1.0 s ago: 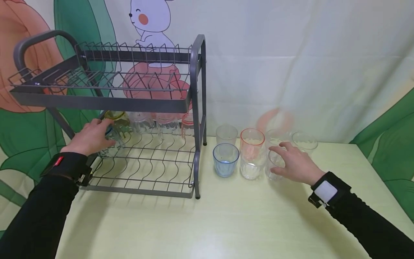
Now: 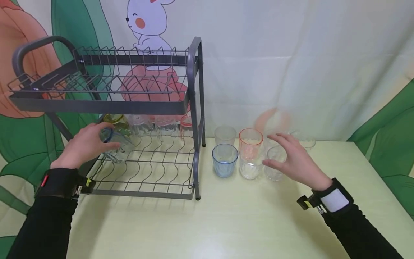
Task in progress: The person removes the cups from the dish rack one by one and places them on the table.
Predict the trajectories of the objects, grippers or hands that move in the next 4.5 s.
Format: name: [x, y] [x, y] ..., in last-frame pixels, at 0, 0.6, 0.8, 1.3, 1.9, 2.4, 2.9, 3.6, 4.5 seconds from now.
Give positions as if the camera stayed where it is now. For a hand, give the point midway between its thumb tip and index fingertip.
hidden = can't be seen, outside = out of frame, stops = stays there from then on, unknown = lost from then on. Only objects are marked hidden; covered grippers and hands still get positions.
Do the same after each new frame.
blue glass cup: [118, 145] [137, 152] [144, 153] [157, 157] [187, 164] [209, 157] [212, 160] [224, 161] [285, 151]
left hand: [124, 135] [135, 139] [139, 141] [147, 146] [174, 151] [190, 148] [193, 151] [197, 153] [179, 141]
right hand: [254, 147] [249, 147] [244, 149] [224, 152] [207, 162] [210, 155] [214, 155] [226, 154] [281, 144]

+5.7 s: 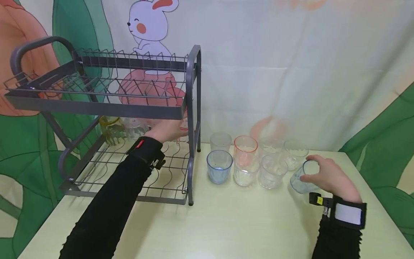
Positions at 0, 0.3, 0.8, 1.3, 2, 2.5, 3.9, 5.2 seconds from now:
blue glass cup: [305, 178] [298, 177] [296, 174] stops
pink glass cup: [184, 127] hidden hidden hidden [185, 128] [180, 127] [172, 155] [199, 168]
right hand: [287, 164] [280, 164] [277, 162] [276, 161] [276, 160] [273, 152] [234, 152] [202, 166]

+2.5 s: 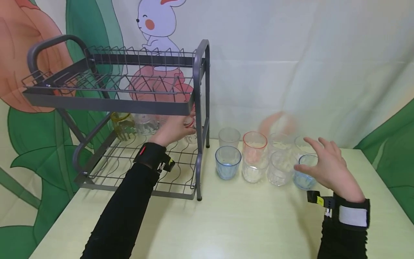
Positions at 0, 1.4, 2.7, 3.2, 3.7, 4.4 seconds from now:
pink glass cup: [188, 124] [180, 152] [206, 166] [215, 165] [229, 166] [231, 180]
left hand: [193, 122] [170, 144] [198, 157] [197, 158] [190, 158] [178, 136]
right hand: [284, 150] [243, 150] [209, 164] [216, 161] [223, 161] [219, 170]

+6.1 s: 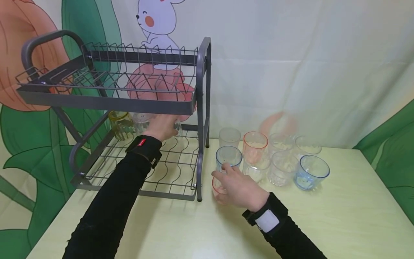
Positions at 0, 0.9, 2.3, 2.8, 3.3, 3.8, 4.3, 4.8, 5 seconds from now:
clear glass cup: [173, 127] [173, 129] [176, 149] [175, 148] [190, 155] [195, 157] [199, 158] [204, 161] [211, 161]
left hand: [179, 122] [173, 115] [165, 140] [164, 140] [177, 143] [182, 145] [185, 147] [188, 150] [189, 153]
right hand: [210, 179] [213, 165] [211, 161] [204, 161] [203, 159] [204, 156] [204, 155] [206, 158] [212, 158]

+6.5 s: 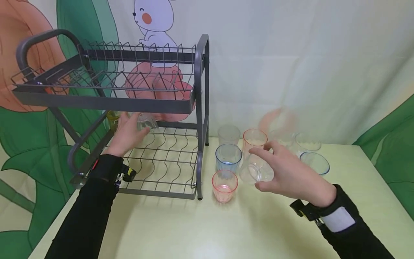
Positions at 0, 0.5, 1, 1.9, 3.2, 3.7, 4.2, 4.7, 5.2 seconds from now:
clear glass cup: [256, 168] [255, 182] [251, 186] [253, 191] stops
clear faceted glass cup: [145, 123] [146, 122] [147, 123] [149, 125] [148, 131] [152, 133] [162, 141] [168, 145] [176, 149]
left hand: [149, 118] [155, 116] [156, 118] [154, 119] [154, 120] [156, 122] [158, 128] [164, 132] [167, 135]
right hand: [244, 164] [242, 175] [238, 177] [239, 177] [250, 155] [251, 150] [255, 149] unknown

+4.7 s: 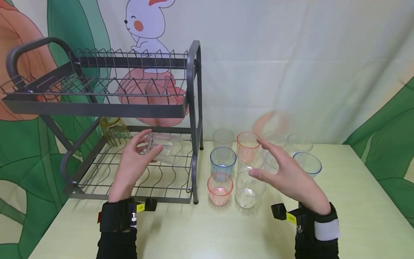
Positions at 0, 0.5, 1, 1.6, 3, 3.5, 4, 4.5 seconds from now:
clear faceted glass cup: [163, 147] [170, 152] [171, 154] [186, 160] [213, 163] [218, 161] [229, 155] [253, 156]
left hand: [158, 136] [162, 138] [162, 144] [175, 153] [199, 155] [203, 152] [191, 153] [165, 140]

